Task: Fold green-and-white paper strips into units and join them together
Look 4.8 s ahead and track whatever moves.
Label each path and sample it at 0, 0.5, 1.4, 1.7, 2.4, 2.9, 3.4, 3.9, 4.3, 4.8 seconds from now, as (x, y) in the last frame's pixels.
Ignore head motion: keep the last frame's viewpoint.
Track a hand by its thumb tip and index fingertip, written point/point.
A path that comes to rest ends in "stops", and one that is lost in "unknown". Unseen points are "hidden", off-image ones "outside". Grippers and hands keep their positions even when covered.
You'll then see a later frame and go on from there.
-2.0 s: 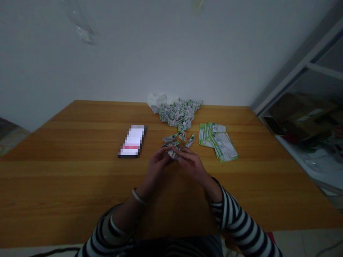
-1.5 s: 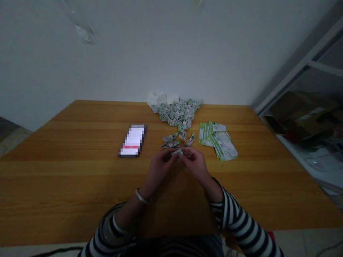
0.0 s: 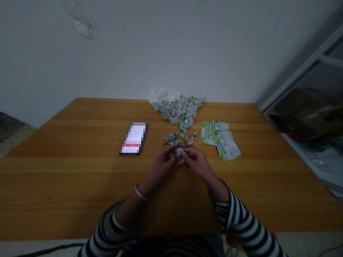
folded green-and-white paper unit: (180, 155) (182, 159) (183, 156) (186, 154) (181, 151) (183, 146) (180, 148) (179, 149) (181, 150) (181, 159)
left hand: (178, 156)/(179, 148) (181, 156)/(184, 154) (182, 158)/(185, 152) (178, 154)/(181, 145) (180, 154)/(180, 142) (178, 151)/(178, 138) (176, 152)/(180, 144) (172, 153)/(174, 150) (174, 152)/(172, 150) (181, 161)/(175, 144)
right hand: (181, 155)/(180, 152) (185, 160)/(179, 155) (180, 159)/(180, 157) (185, 152)/(184, 149) (180, 156)/(182, 152) (188, 147)/(183, 146) (181, 154)/(183, 148) (180, 156)/(183, 157) (181, 157)/(185, 160) (182, 162)/(183, 163)

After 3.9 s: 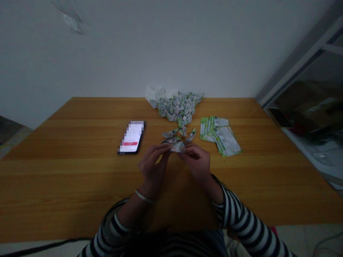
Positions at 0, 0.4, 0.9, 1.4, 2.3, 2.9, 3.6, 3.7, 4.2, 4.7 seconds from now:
folded green-and-white paper unit: (178, 147) (179, 148) (180, 157) (184, 152) (179, 150) (186, 153) (222, 128) (201, 137) (183, 154) (180, 162)
left hand: (171, 151)/(172, 148) (172, 150)/(171, 148) (180, 159)/(173, 142) (179, 156)/(182, 147) (178, 152)/(171, 147) (178, 153)/(179, 152) (157, 139)/(153, 131) (161, 140)/(159, 131) (166, 136)/(164, 133) (172, 142)/(172, 138)
right hand: (179, 154)/(181, 155) (180, 155)/(184, 158) (180, 160)/(182, 161) (178, 155)/(176, 148) (186, 148)/(181, 142) (186, 151)/(184, 148) (225, 133)/(221, 126) (207, 139)/(203, 133) (186, 155)/(182, 150) (203, 140)/(198, 139)

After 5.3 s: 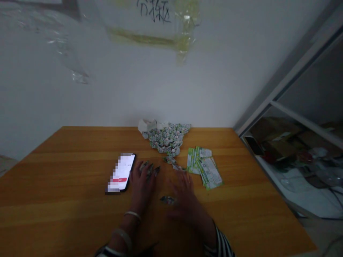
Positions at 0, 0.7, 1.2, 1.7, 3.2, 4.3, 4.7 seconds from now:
folded green-and-white paper unit: (168, 200) (159, 172) (165, 176) stops
green-and-white printed paper sheet: (210, 173) (210, 173) (208, 169) (209, 171) (182, 177) (185, 187) (185, 185)
paper sheet with calendar print: hidden hidden (208, 170) (211, 172) (183, 178) (187, 186) (187, 185)
folded green-and-white paper unit: (145, 166) (150, 165) (150, 161) (149, 162) (144, 169) stops
folded green-and-white paper unit: (179, 168) (173, 168) (169, 167) stops
folded green-and-white paper unit: (170, 160) (156, 162) stops
left hand: (154, 172)/(151, 164) (154, 173)/(152, 164) (159, 173)/(155, 162) (160, 174)/(157, 163) (185, 186)/(183, 190) (182, 188)/(182, 191) (182, 187)/(182, 189)
right hand: (167, 213)/(169, 179) (162, 178)/(158, 168) (203, 182)/(210, 172) (217, 186)/(214, 175) (190, 190)/(181, 189) (192, 198)/(185, 198) (189, 196)/(184, 198)

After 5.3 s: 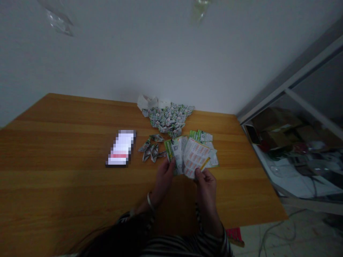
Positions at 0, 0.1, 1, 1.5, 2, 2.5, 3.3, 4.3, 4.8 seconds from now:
green-and-white printed paper sheet: (176, 153) (177, 155) (172, 157) (174, 158) (174, 160) (173, 161) (175, 171) (177, 163) (175, 160)
paper sheet with calendar print: (196, 158) (205, 157) (208, 159) stops
left hand: (177, 159)/(180, 161) (175, 158)/(176, 158) (161, 161)/(166, 158) (162, 156)/(166, 157) (165, 156)/(168, 158) (164, 156)/(166, 161) (170, 163)/(171, 168) (173, 160)/(174, 163) (171, 160)/(165, 149)
right hand: (198, 169)/(195, 170) (209, 165)/(210, 162) (179, 165)/(180, 170) (180, 159)/(182, 166) (181, 159)/(183, 168) (180, 161)/(182, 168) (179, 161)/(180, 160) (183, 158)/(184, 166) (186, 157)/(183, 152)

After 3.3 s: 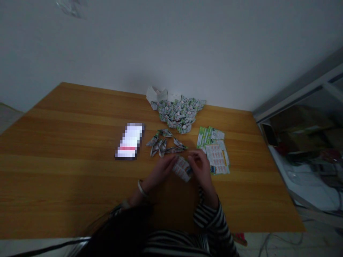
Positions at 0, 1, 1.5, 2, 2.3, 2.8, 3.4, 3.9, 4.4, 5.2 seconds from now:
green-and-white printed paper sheet: (182, 168) (184, 160) (183, 157) (183, 155) (182, 152) (181, 153) (178, 154) (180, 156) (183, 160) (181, 158)
left hand: (178, 160)/(178, 165) (181, 157)/(182, 159) (179, 157)/(173, 144) (176, 161)/(179, 156) (175, 159)/(177, 158) (174, 157)/(173, 156) (171, 153)/(168, 157) (174, 155)/(171, 159) (181, 159)/(176, 161) (179, 157)/(180, 159)
right hand: (188, 159)/(188, 157) (191, 155)/(193, 164) (195, 155)/(192, 149) (192, 164)/(186, 159) (188, 161)/(185, 158) (183, 159)/(186, 166) (181, 157)/(183, 164) (183, 157)/(185, 150) (186, 156)/(183, 161) (184, 155)/(181, 159)

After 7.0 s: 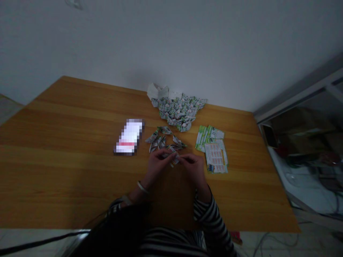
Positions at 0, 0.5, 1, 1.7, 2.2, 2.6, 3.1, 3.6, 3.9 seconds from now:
green-and-white printed paper sheet: (174, 158) (174, 157) (173, 158) (173, 159) (173, 157) (179, 155) (173, 160) (181, 152) (181, 152)
left hand: (176, 154)/(174, 156) (175, 152)/(171, 158) (173, 151)/(171, 156) (175, 153)/(170, 156) (174, 154)/(169, 140) (175, 153)/(178, 154) (172, 153)/(173, 144) (176, 157)/(176, 155) (176, 158)/(176, 158)
right hand: (178, 158)/(177, 158) (179, 156)/(180, 152) (180, 157)/(180, 165) (177, 156)/(180, 165) (178, 156)/(180, 165) (174, 162)/(176, 168) (173, 169)/(169, 165) (182, 156)/(182, 156) (181, 156)/(181, 157)

